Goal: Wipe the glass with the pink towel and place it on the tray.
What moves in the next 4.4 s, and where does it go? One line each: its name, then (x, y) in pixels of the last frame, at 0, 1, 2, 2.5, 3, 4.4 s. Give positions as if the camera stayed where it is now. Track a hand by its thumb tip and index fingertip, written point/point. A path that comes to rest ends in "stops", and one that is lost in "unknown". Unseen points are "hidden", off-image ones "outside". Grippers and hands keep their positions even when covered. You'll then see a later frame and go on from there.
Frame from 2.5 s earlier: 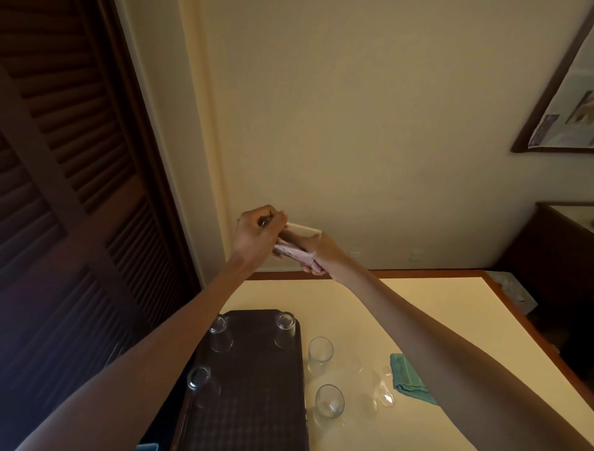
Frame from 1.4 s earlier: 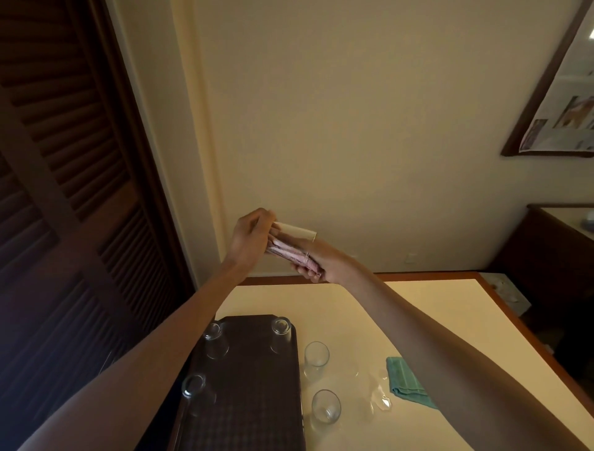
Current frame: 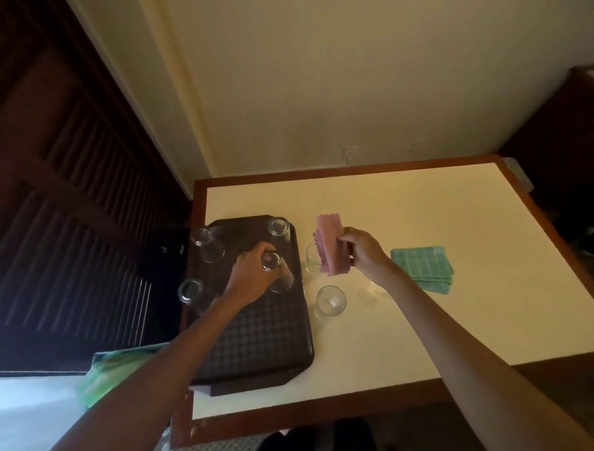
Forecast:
pink towel: (331, 244) (367, 234) (373, 178) (365, 131) (378, 122) (392, 115)
clear drinking glass: (277, 271) hidden (306, 280) stops
clear drinking glass: (314, 258) (314, 258) (343, 172) (341, 141) (350, 135) (369, 117)
left hand: (286, 271)/(276, 253) (331, 271)/(313, 236) (360, 146)/(347, 147) (336, 96)/(349, 123) (349, 85)/(370, 106) (359, 69)/(392, 93)
right hand: (340, 240)/(332, 238) (366, 209)/(366, 229) (376, 130)/(343, 160) (369, 134)/(351, 127) (397, 77)/(357, 108) (414, 43)/(374, 104)

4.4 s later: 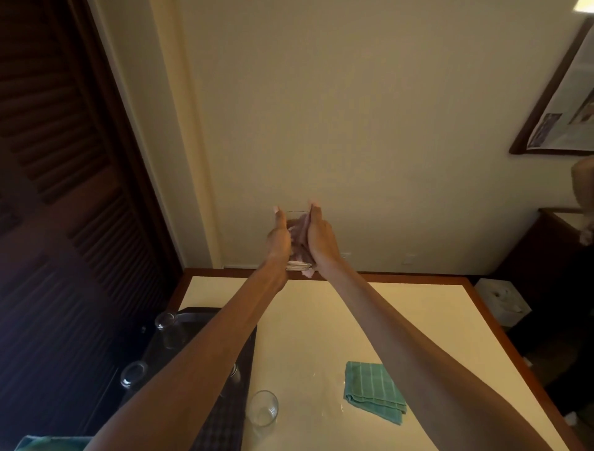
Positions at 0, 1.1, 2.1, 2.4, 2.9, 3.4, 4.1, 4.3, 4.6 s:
pink towel: (303, 244) (296, 247) (295, 259) (296, 204) (278, 250) (277, 228) (269, 229) (263, 244) (256, 198)
clear drinking glass: (298, 241) (291, 228) (290, 221) (287, 225) (278, 211) (269, 224) (260, 221) (261, 213) (252, 209)
left hand: (279, 212)/(308, 228) (281, 193)/(289, 215) (279, 191)/(277, 209) (270, 201)/(293, 216) (274, 179)/(274, 199) (249, 189)/(278, 208) (244, 189)/(270, 211) (259, 171)/(270, 200) (232, 183)/(259, 201)
right hand: (315, 201)/(290, 235) (306, 206)/(278, 237) (304, 211)/(279, 241) (290, 203)/(292, 202) (290, 212)/(270, 235) (288, 187)/(267, 209) (279, 179)/(257, 210) (276, 193)/(249, 212) (247, 194)/(255, 199)

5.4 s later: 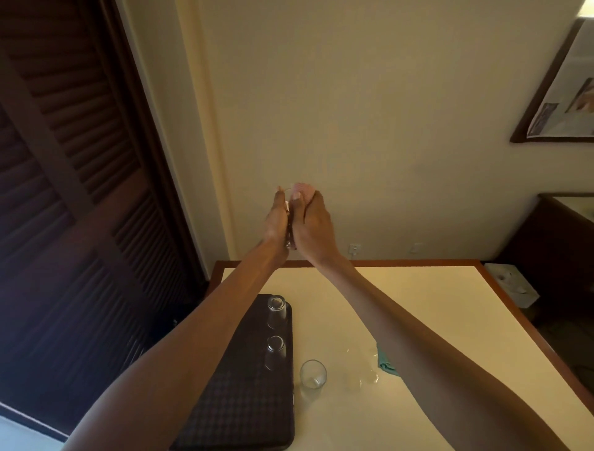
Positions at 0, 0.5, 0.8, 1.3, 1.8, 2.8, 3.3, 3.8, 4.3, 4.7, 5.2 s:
pink towel: (303, 194) (295, 248) (298, 238) (311, 242) (330, 254) (363, 317) (357, 305) (334, 284) (324, 277) (323, 287) (326, 299)
clear drinking glass: (291, 216) (282, 212) (286, 210) (292, 213) (316, 218) (318, 321) stops
left hand: (279, 188)/(308, 205) (295, 184)/(273, 176) (289, 192)/(276, 205) (294, 199)/(283, 204) (330, 212)/(310, 210) (325, 330)/(311, 313) (341, 284)/(339, 288) (320, 269)/(310, 260) (318, 276)/(315, 268) (320, 280)/(319, 277) (318, 297)/(317, 289)
right hand: (298, 191)/(300, 196) (307, 215)/(282, 224) (317, 203)/(296, 219) (313, 206)/(300, 219) (337, 226)/(325, 238) (357, 291)/(357, 305) (356, 290)/(361, 292) (350, 271)/(347, 271) (331, 281)/(331, 274) (337, 295)/(333, 294) (332, 297)/(336, 297)

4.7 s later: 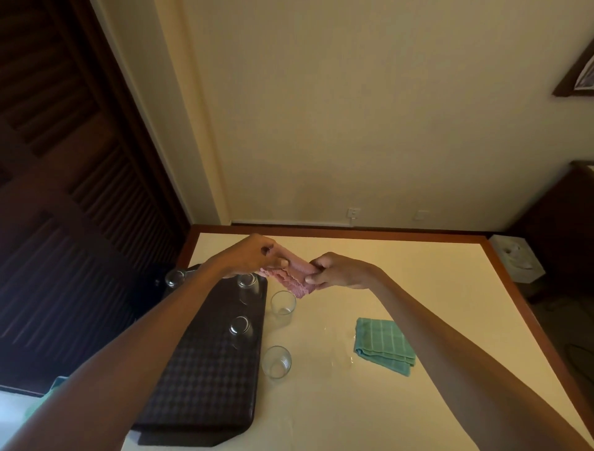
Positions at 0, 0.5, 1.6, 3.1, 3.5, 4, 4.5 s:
pink towel: (291, 271) (294, 284) (311, 289) (261, 229) (231, 219) (235, 213) (214, 204)
clear drinking glass: (283, 306) (283, 306) (282, 288) (249, 224) (229, 218) (218, 202) (204, 206)
left hand: (286, 264)/(286, 260) (285, 282)/(286, 272) (296, 308)/(282, 279) (238, 196)/(241, 213) (225, 199)/(238, 217) (196, 167)/(205, 189) (198, 180)/(209, 195)
right hand: (306, 281)/(303, 278) (300, 283)/(308, 282) (302, 272)/(301, 292) (256, 211)/(272, 229) (252, 209)/(255, 213) (236, 192)/(241, 198) (244, 190)/(230, 191)

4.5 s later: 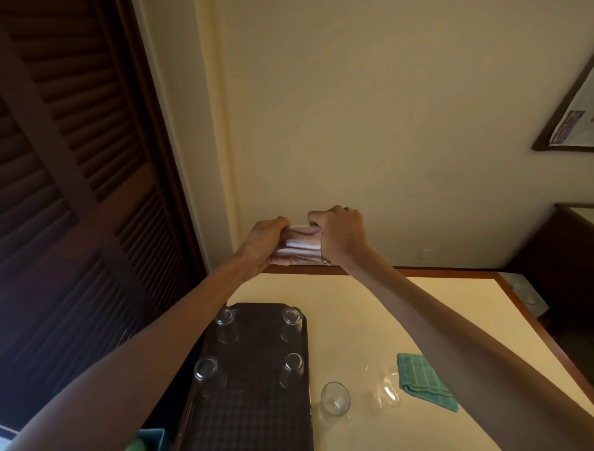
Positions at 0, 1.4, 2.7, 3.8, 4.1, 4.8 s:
clear drinking glass: (299, 245) (298, 241) (299, 241) (301, 237) (305, 234) (291, 214)
left hand: (287, 223)/(295, 235) (283, 214)/(287, 227) (292, 210)/(293, 225) (289, 205)/(302, 222) (288, 201)/(294, 217) (283, 191)/(285, 199)
right hand: (328, 232)/(318, 232) (305, 238)/(311, 233) (301, 234)/(312, 247) (324, 229)/(325, 232) (304, 230)/(299, 252) (296, 212)/(306, 237)

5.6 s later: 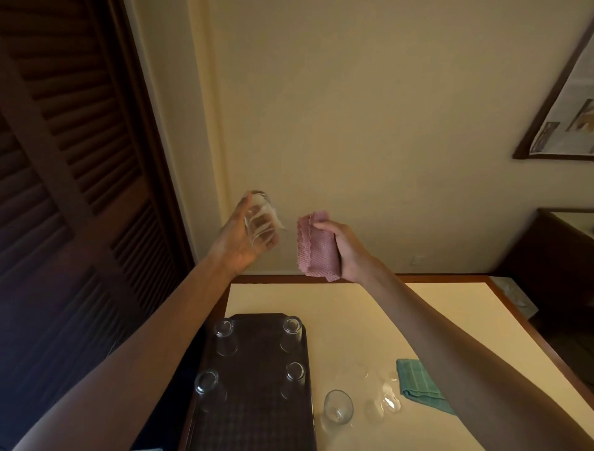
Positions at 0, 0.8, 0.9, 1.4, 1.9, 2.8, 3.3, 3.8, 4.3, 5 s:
pink towel: (318, 247) (319, 236) (317, 238) (303, 231) (310, 257) (276, 222) (285, 254) (296, 227) (293, 217) (294, 246)
clear drinking glass: (263, 219) (297, 237) (297, 238) (295, 235) (295, 225) (271, 233) (280, 213) (287, 218) (289, 205) (286, 202)
left hand: (252, 195)/(268, 207) (295, 219)/(299, 215) (291, 217)/(298, 217) (295, 226)/(302, 209) (284, 213)/(289, 205) (260, 213)/(283, 235) (281, 195)/(273, 201) (273, 202)/(298, 218) (282, 194)/(283, 199) (278, 184)/(280, 194)
right hand: (311, 226)/(302, 232) (306, 217)/(313, 204) (305, 213)/(308, 210) (303, 222)/(303, 207) (313, 209)/(290, 233) (275, 217)/(286, 200) (293, 212)/(269, 233) (302, 184)/(281, 214) (296, 206)/(292, 214) (302, 196)/(282, 222)

